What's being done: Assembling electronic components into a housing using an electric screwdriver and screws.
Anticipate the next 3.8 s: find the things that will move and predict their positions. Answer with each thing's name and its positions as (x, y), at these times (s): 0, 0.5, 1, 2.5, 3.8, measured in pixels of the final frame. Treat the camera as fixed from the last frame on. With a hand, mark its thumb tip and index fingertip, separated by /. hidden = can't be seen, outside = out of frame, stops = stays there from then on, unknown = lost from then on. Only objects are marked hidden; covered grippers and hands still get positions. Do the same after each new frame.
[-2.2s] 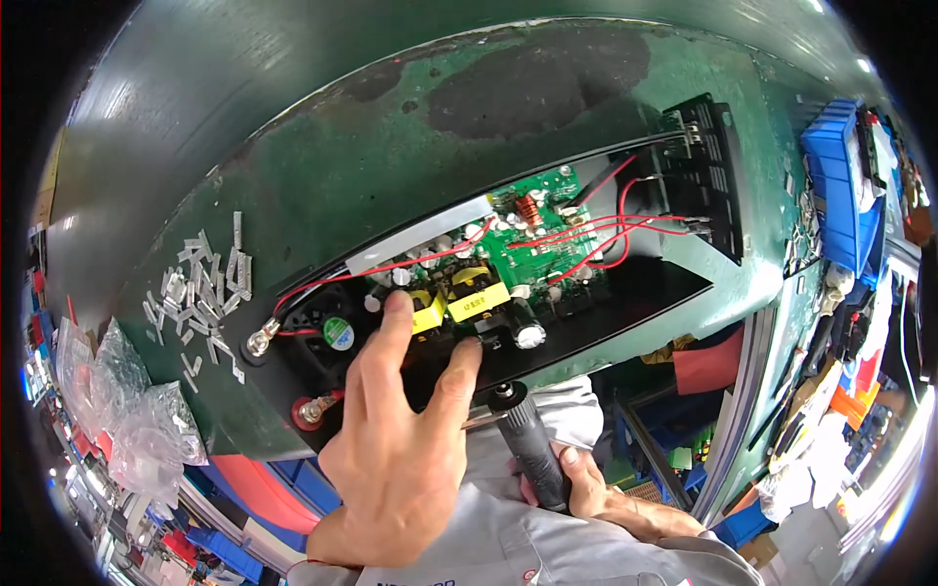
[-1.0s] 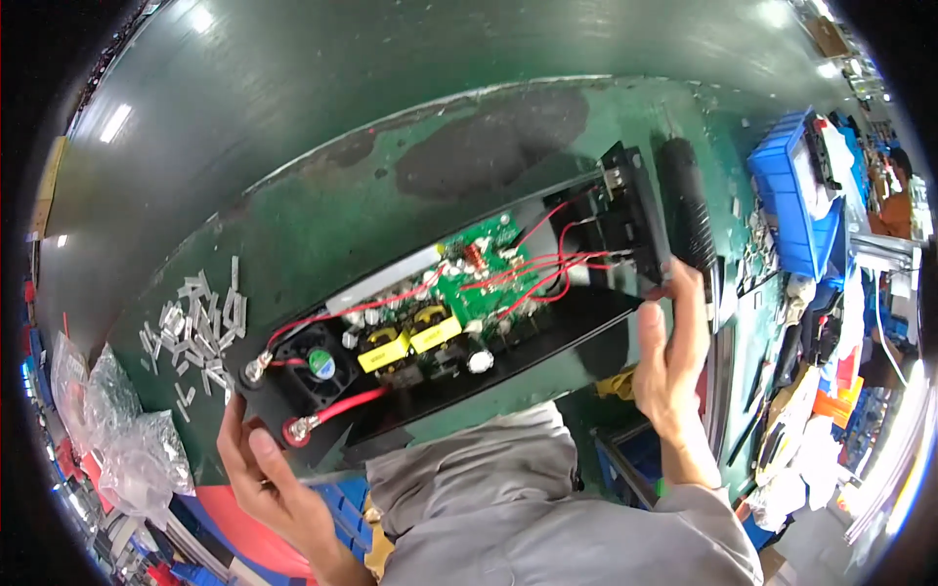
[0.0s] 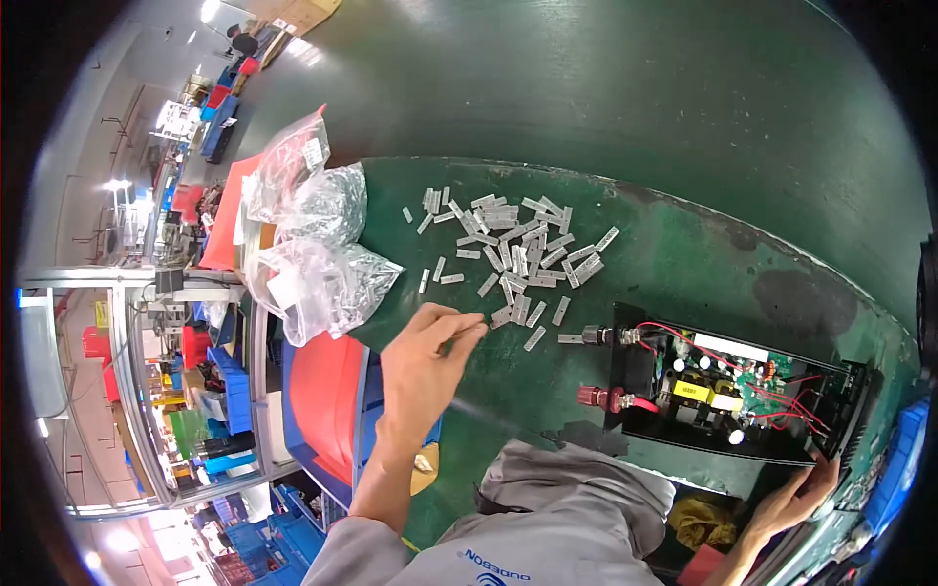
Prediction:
metal tweezers: (451, 341) (578, 419) (732, 500) (739, 428) (740, 435)
small metal clamp strip: hidden hidden (760, 490) (743, 465) (762, 438)
left hand: (469, 329)/(467, 314) (515, 350)/(508, 344) (726, 493)/(730, 479) (736, 447)/(744, 423) (725, 437)/(740, 425)
right hand: (809, 468)/(830, 456) (795, 495)/(812, 482) (755, 481)/(756, 477) (733, 464)/(741, 453) (796, 495)/(803, 494)

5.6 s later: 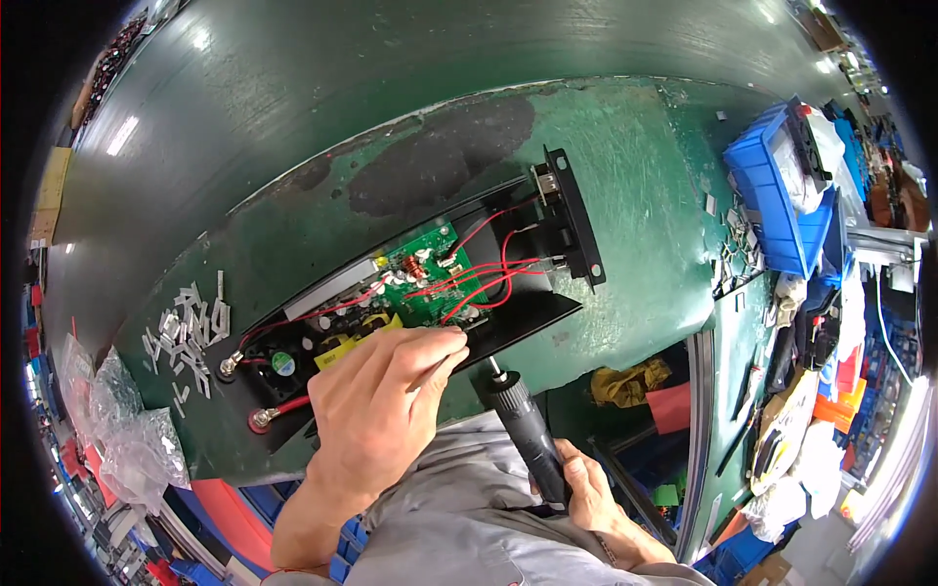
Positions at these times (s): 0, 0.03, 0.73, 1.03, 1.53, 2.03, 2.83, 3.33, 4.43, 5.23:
black housing with circuit board: (410, 300) (410, 300) (411, 297) (409, 300) (409, 302) (407, 297) (420, 314) (432, 322) (403, 300) (403, 300)
black electric screwdriver: (531, 437) (530, 437) (525, 442) (526, 445) (529, 449) (528, 446) (676, 328) (680, 220) stops
metal tweezers: (428, 372) (427, 373) (484, 382) (483, 389) (484, 399) (478, 395) (306, 440) (246, 451) (222, 390) (269, 404)
left hand: (452, 353)/(446, 336) (454, 353)/(447, 336) (454, 381)/(469, 341) (447, 385)/(469, 338) (451, 383)/(475, 338) (463, 370)/(471, 338) (202, 431)/(191, 419) (231, 420)/(224, 407) (224, 382)/(213, 376) (370, 447)/(365, 435)
right hand: (572, 461)/(528, 456) (575, 460)/(528, 456) (525, 488)/(522, 472) (568, 470)/(519, 470) (565, 461)/(517, 467) (564, 447)/(503, 462) (642, 393)/(670, 346) (631, 337)/(619, 317) (612, 313)/(600, 313) (410, 457)/(404, 440)

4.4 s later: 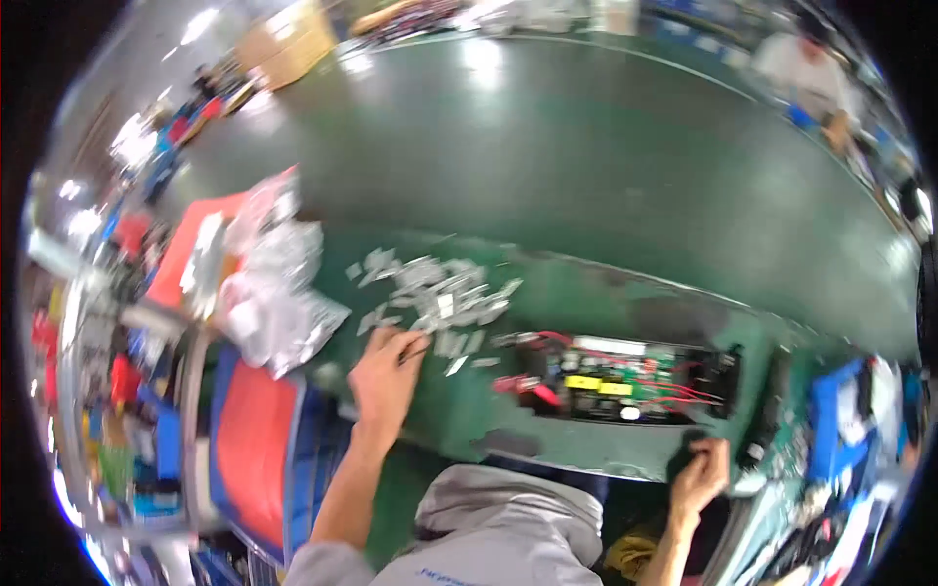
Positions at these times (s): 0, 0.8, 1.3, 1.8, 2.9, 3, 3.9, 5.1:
black electric screwdriver: (767, 410) (767, 410) (767, 410) (767, 410) (767, 410) (767, 410) (767, 410) (594, 519)
metal tweezers: (406, 352) (495, 386) (580, 414) (623, 403) (598, 423) (600, 422) (600, 423) (606, 417)
left hand: (414, 348)/(407, 336) (585, 440)/(583, 433) (589, 396)/(590, 411) (627, 413)/(629, 398) (609, 422)/(623, 408) (610, 422)/(625, 407) stops
right hand: (699, 454)/(693, 451) (605, 457)/(611, 444) (638, 445)/(646, 433) (648, 445)/(656, 434) (601, 437)/(618, 453) (599, 437)/(617, 453) (690, 464)/(701, 463) (589, 553)/(587, 535)

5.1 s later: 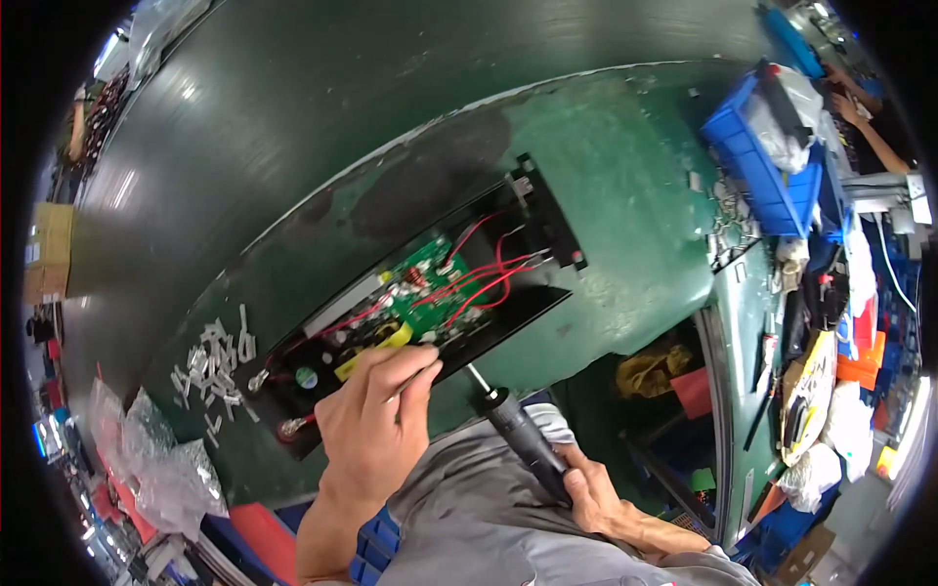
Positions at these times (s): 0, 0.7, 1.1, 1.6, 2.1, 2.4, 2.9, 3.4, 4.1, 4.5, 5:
black housing with circuit board: (410, 308) (410, 308) (410, 308) (410, 308) (408, 315) (411, 316) (410, 317) (408, 314) (397, 303) (410, 270) (423, 284)
black electric screwdriver: (529, 444) (522, 442) (522, 442) (520, 443) (521, 449) (524, 448) (521, 451) (521, 456) (623, 351) (648, 237) (645, 229)
metal tweezers: (409, 381) (404, 389) (404, 391) (357, 463) (463, 412) (473, 406) (470, 410) (446, 425) hidden hidden hidden
left hand: (418, 367)/(415, 359) (421, 370)/(419, 354) (421, 373)/(418, 358) (387, 394)/(397, 375) (431, 398)/(437, 355) (437, 398)/(443, 356) (435, 397)/(439, 355) (449, 389)/(448, 358) (359, 274)/(329, 289) (351, 264)/(331, 307) (371, 355)/(345, 329)
right hand: (554, 476)/(543, 450) (560, 467)/(536, 452) (565, 462)/(528, 459) (548, 477)/(529, 468) (547, 475)/(528, 479) (572, 460)/(524, 473) (566, 459)/(520, 479) (540, 450)/(481, 493) (599, 414)/(610, 375) (661, 325)/(687, 289) (590, 374)/(599, 334)

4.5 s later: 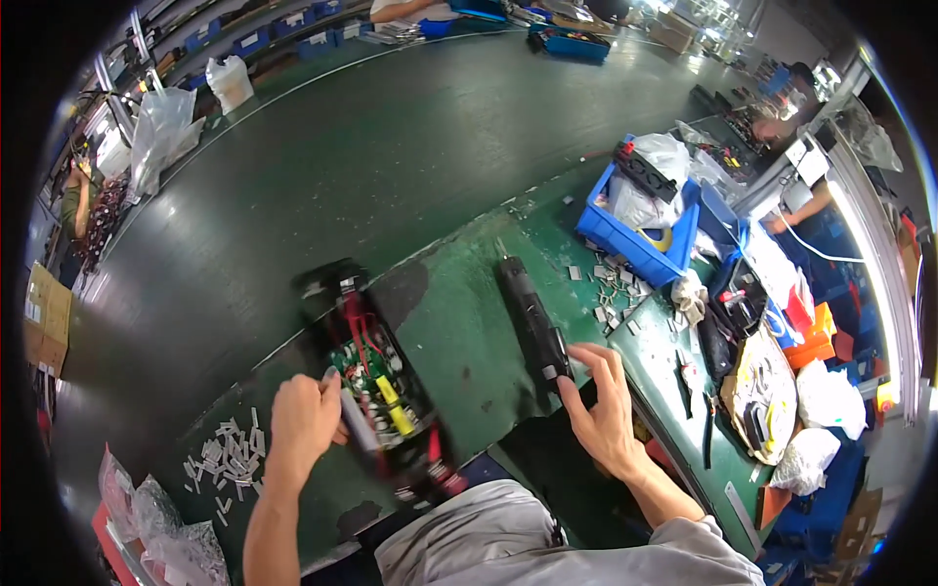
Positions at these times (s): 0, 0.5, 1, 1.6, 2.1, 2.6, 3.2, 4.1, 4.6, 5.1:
black housing with circuit board: (375, 381) (381, 384) (387, 415) (376, 414) stops
metal tweezers: hidden hidden (372, 470) hidden hidden (431, 466) (506, 434) (511, 425) (512, 419) (517, 425)
left hand: (332, 372)/(319, 406) (349, 431)/(330, 412) (386, 474)/(358, 472) (308, 485)/(303, 496) (251, 540)/(273, 515) (436, 548)/(425, 468) (399, 441)/(392, 421) (432, 419)/(424, 412) (432, 409)/(423, 400) (389, 445)/(394, 433)
right hand: (561, 383)/(571, 349) (518, 434)/(517, 403) (489, 422)/(493, 385) (489, 382)/(493, 338) (547, 384)/(538, 353) (443, 543)/(415, 524) (482, 448)/(487, 432) (495, 435)/(493, 423) (491, 428)/(489, 419) (498, 439)/(496, 427)

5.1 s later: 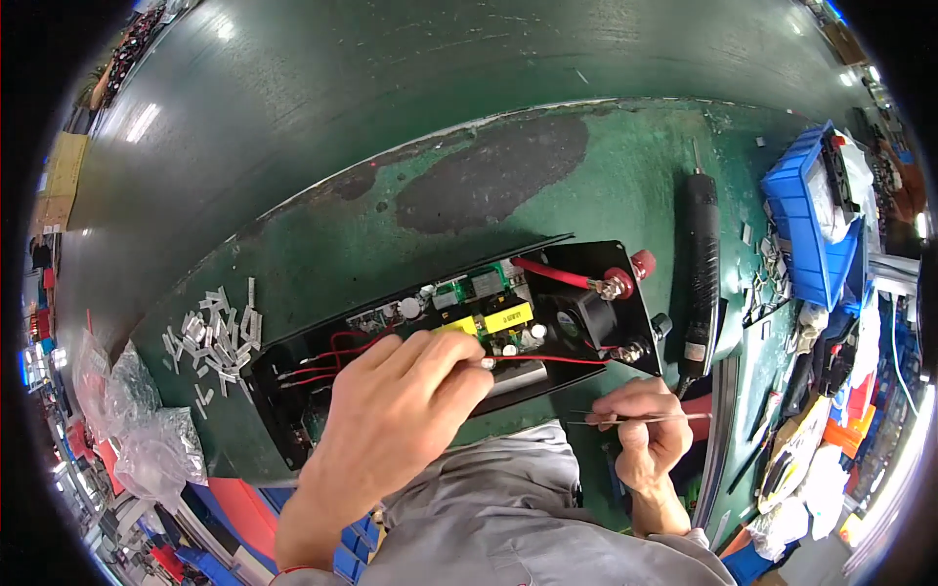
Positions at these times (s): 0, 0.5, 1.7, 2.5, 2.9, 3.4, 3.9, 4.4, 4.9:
metal tweezers: (639, 419) (601, 442) (490, 444) (483, 445) (486, 438) (470, 439) (489, 437) (473, 449) (487, 446)
clear plastic parts bag with white label: (161, 454) (161, 454) (161, 454) (180, 430) (176, 434) (140, 484) stops
left hand: (460, 391)/(476, 382) (505, 473)/(484, 398) (269, 385)/(259, 379) (180, 431)/(170, 424) (174, 434)/(171, 427) (133, 451)/(123, 444) (172, 337)/(170, 345) (161, 351)/(161, 348) (190, 403)/(181, 383)
right hand: (611, 429)/(608, 403) (562, 465)/(576, 435) (502, 462)/(488, 460) (490, 461)/(475, 465) (489, 458)/(477, 459) (472, 457)/(461, 458) (494, 456)/(481, 456) (479, 468)/(463, 462) (494, 459)/(479, 458)

